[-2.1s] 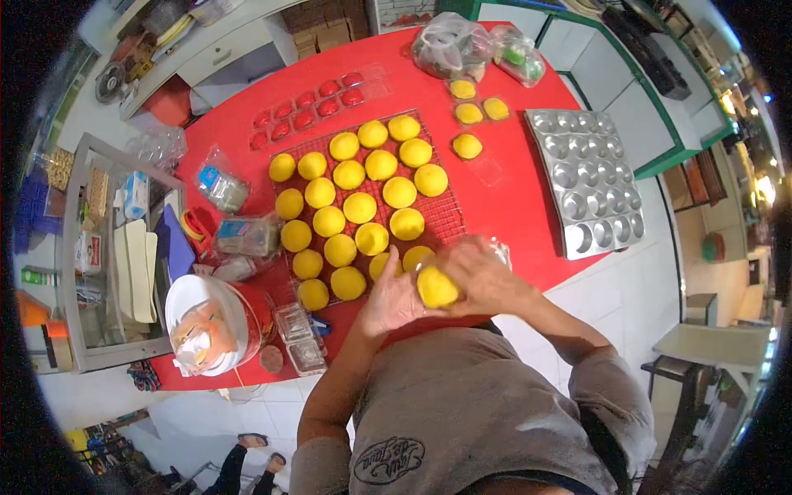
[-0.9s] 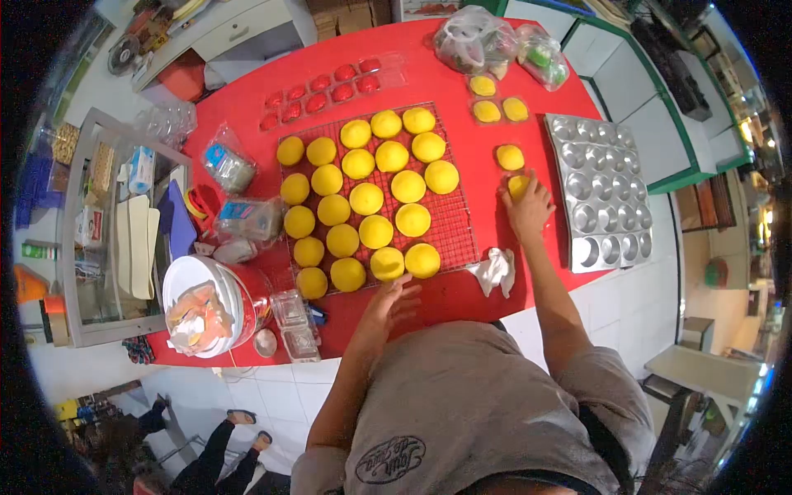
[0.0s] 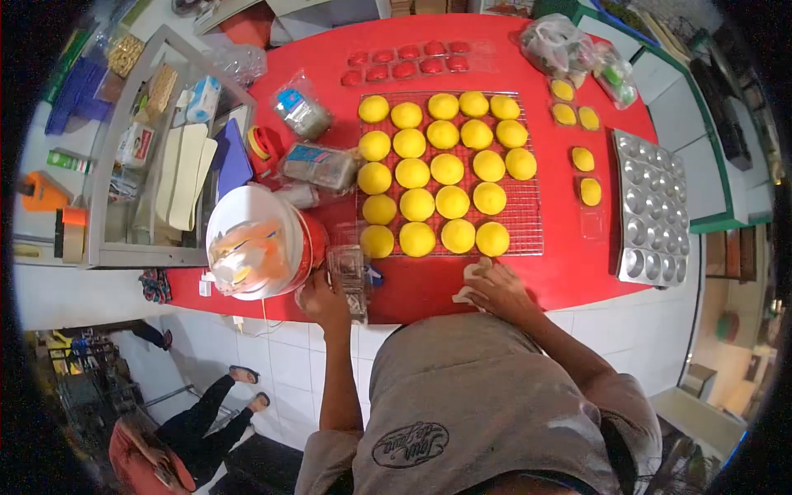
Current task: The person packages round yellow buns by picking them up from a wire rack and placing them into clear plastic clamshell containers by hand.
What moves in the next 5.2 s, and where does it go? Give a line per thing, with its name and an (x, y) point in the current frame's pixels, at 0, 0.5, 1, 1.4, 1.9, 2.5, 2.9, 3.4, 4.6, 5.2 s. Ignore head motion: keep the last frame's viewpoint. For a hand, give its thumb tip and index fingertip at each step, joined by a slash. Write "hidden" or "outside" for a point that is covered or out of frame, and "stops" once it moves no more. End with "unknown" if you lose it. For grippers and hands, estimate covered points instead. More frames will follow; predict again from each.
round yellow bun: (493, 239) (493, 239) (489, 238) (491, 236) (454, 221) (439, 224) (441, 220) (437, 224) (535, 223) (595, 225)
clear plastic clamshell container: hidden (348, 273) (385, 237) (393, 213) (417, 216) (426, 212) (422, 205) (427, 214) (522, 229) (596, 239)
left hand: (335, 274)/(324, 273) (348, 260)/(346, 255) (361, 229)/(371, 224) (382, 216)/(391, 209) (406, 218)/(419, 193) (411, 215)/(425, 191) (414, 217)/(428, 193) (408, 216)/(429, 194) (488, 273)/(493, 242) (518, 279)/(523, 255)
right hand: (474, 291)/(470, 279) (446, 285)/(443, 270) (476, 253)/(496, 220) (483, 250)/(497, 217) (448, 245)/(461, 195) (441, 244)/(438, 206) (439, 243)/(435, 223) (441, 238)/(438, 211) (559, 217)/(541, 211) (601, 209)/(605, 208)

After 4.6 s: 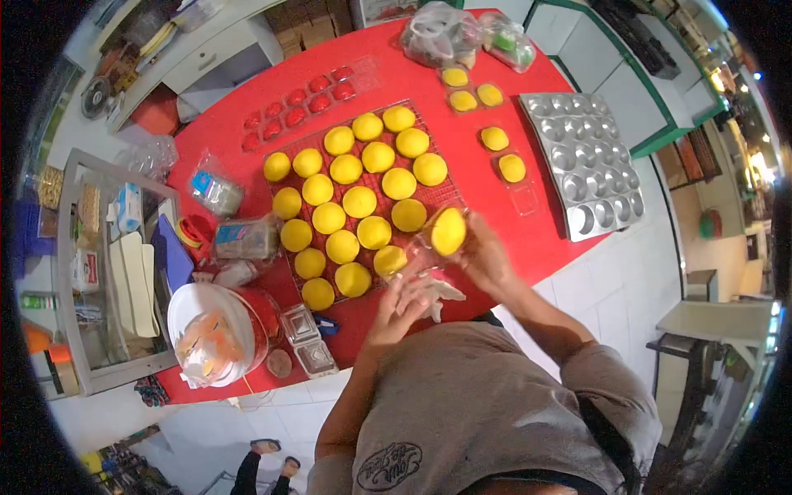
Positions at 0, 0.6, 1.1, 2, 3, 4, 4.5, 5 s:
round yellow bun: (448, 231) (525, 200) (525, 198) (510, 192) stops
clear plastic clamshell container: (436, 244) (530, 214) (529, 213) (517, 209) stops
stack of clear plastic clamshell containers: (308, 342) (308, 342) (308, 342) (304, 336) (317, 315) (305, 317) (304, 337) (291, 312)
left hand: (418, 296)/(415, 264) (454, 289)/(453, 263) (452, 278)/(451, 253) (337, 339)/(313, 331) (338, 326)/(291, 324) (330, 327)/(286, 326) (310, 344)/(294, 338) (280, 319)/(296, 295)
right hand: (475, 213)/(455, 214) (528, 181)/(534, 178) (513, 212)/(535, 178) (458, 215)/(469, 185) (330, 294)/(310, 281) (312, 312)/(301, 303) (305, 325)/(292, 315) (287, 293)/(279, 277)

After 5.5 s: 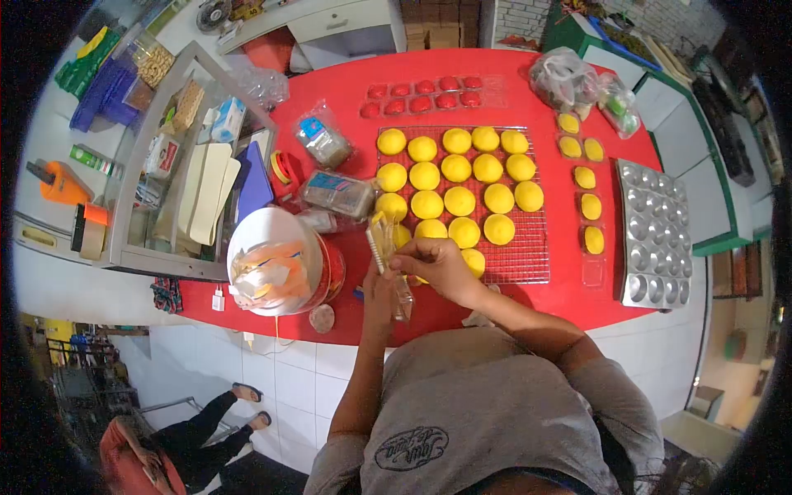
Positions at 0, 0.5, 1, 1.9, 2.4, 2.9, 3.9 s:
clear plastic clamshell container: hidden hidden (396, 271) (453, 228) (434, 253) (412, 285) (416, 285)
stack of clear plastic clamshell containers: (390, 264) (394, 267) (385, 271) (367, 303) (370, 306) (357, 311) (357, 311)
left hand: (389, 271)/(396, 253) (382, 268)/(401, 264) (383, 269)/(396, 258) (373, 307)/(365, 298) (360, 299)/(351, 289) (367, 260)/(393, 244) (374, 254)/(405, 237)
right hand: (397, 266)/(393, 261) (399, 263)/(394, 262) (404, 272)/(400, 267) (467, 251)/(464, 253) (455, 278)/(463, 276) (464, 284)/(466, 264) (467, 279)/(476, 243)

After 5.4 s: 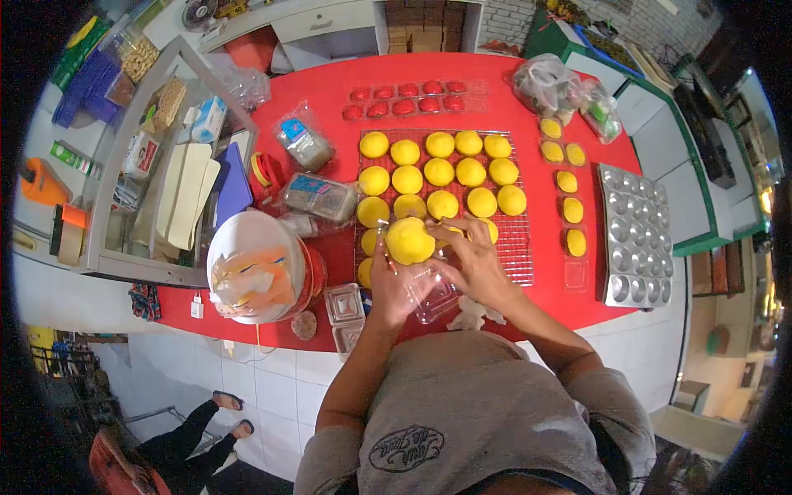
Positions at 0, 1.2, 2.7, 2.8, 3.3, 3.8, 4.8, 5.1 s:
round yellow bun: (410, 240) (417, 242) (584, 272) stops
clear plastic clamshell container: (421, 269) (425, 266) (583, 286) stops
stack of clear plastic clamshell containers: (346, 321) (346, 321) (346, 321) (346, 321) (346, 321) (346, 315) (403, 250) (368, 263)
crumpled white tissue: (473, 314) (473, 314) (496, 301) (494, 300) (487, 299) (442, 307) stops
left hand: (382, 238)/(413, 224) (385, 235)/(424, 215) (492, 326)/(495, 306) (485, 322)/(487, 303) (460, 319)/(462, 303) (368, 316)/(338, 301) (416, 306)/(396, 268) (352, 274)/(370, 245)
right hand: (433, 261)/(435, 228) (437, 269)/(444, 235) (567, 281)/(594, 266) (567, 281)/(593, 266) (553, 267)/(561, 247) (524, 230)/(533, 214) (442, 246)/(439, 232) (428, 267)/(427, 250)

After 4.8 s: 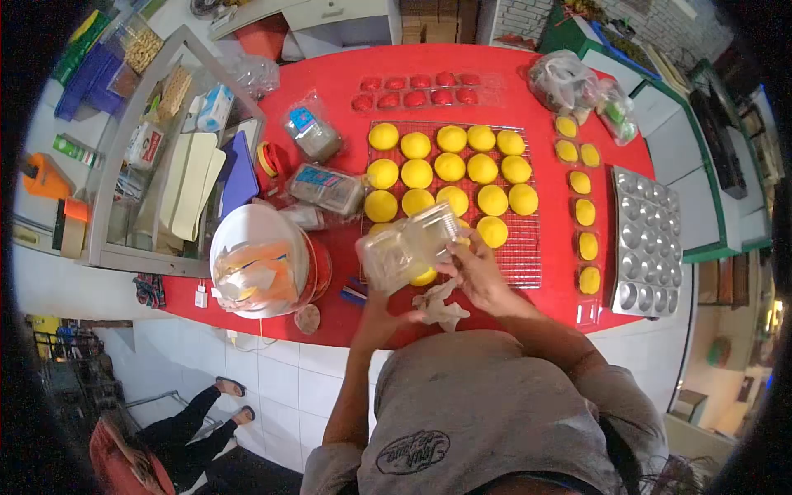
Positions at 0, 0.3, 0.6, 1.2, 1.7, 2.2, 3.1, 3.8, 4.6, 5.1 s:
round yellow bun: (491, 231) (491, 231) (491, 231) (491, 231) (491, 231) (491, 231) (491, 231) (489, 230) (430, 250) (432, 252)
clear plastic clamshell container: hidden hidden hidden hidden (411, 309) (452, 272) (418, 288) (416, 266) (433, 278) (435, 280)
stack of clear plastic clamshell containers: (410, 247) (373, 261) (406, 299) (412, 314) (411, 314) (382, 313) (382, 303) stops
left hand: (421, 307)/(402, 266) (355, 274)/(376, 243) (357, 278)/(401, 255) (375, 276)/(408, 265) (382, 284)/(403, 270) (363, 300)/(371, 293) (374, 290)/(406, 273) (376, 246)/(406, 225) (399, 247)/(430, 235) (406, 250)/(438, 241)
right hand: (450, 246)/(447, 232) (435, 268)/(434, 249) (427, 262)/(424, 235) (425, 284)/(416, 268) (426, 295)/(420, 286) (468, 274)/(468, 266) (421, 271)/(414, 260) (480, 247)/(493, 214) (434, 272)/(435, 229) (439, 272)/(433, 236)

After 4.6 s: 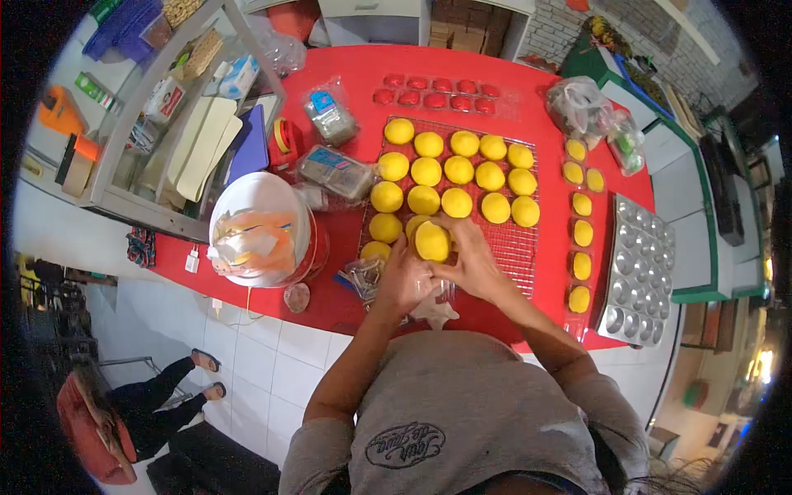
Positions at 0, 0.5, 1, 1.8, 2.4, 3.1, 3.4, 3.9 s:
round yellow bun: (432, 241) (433, 244) (420, 239) (458, 252) (565, 228) (560, 198) stops
clear plastic clamshell container: (429, 272) (431, 274) (425, 268) (454, 265) (558, 244) (554, 214) stops
left hand: (401, 236)/(433, 230) (408, 240)/(441, 236) (395, 238)/(431, 229) (451, 253)/(466, 247) (408, 198)/(410, 182) (418, 214)/(420, 200) (417, 224)/(418, 211) (415, 239)/(417, 227)
right hand: (433, 264)/(440, 222) (437, 265)/(437, 229) (429, 274)/(429, 230) (488, 243)/(460, 241) (586, 228)/(568, 224) (572, 198)/(574, 200) (572, 212)/(579, 209) (633, 295)/(645, 303)

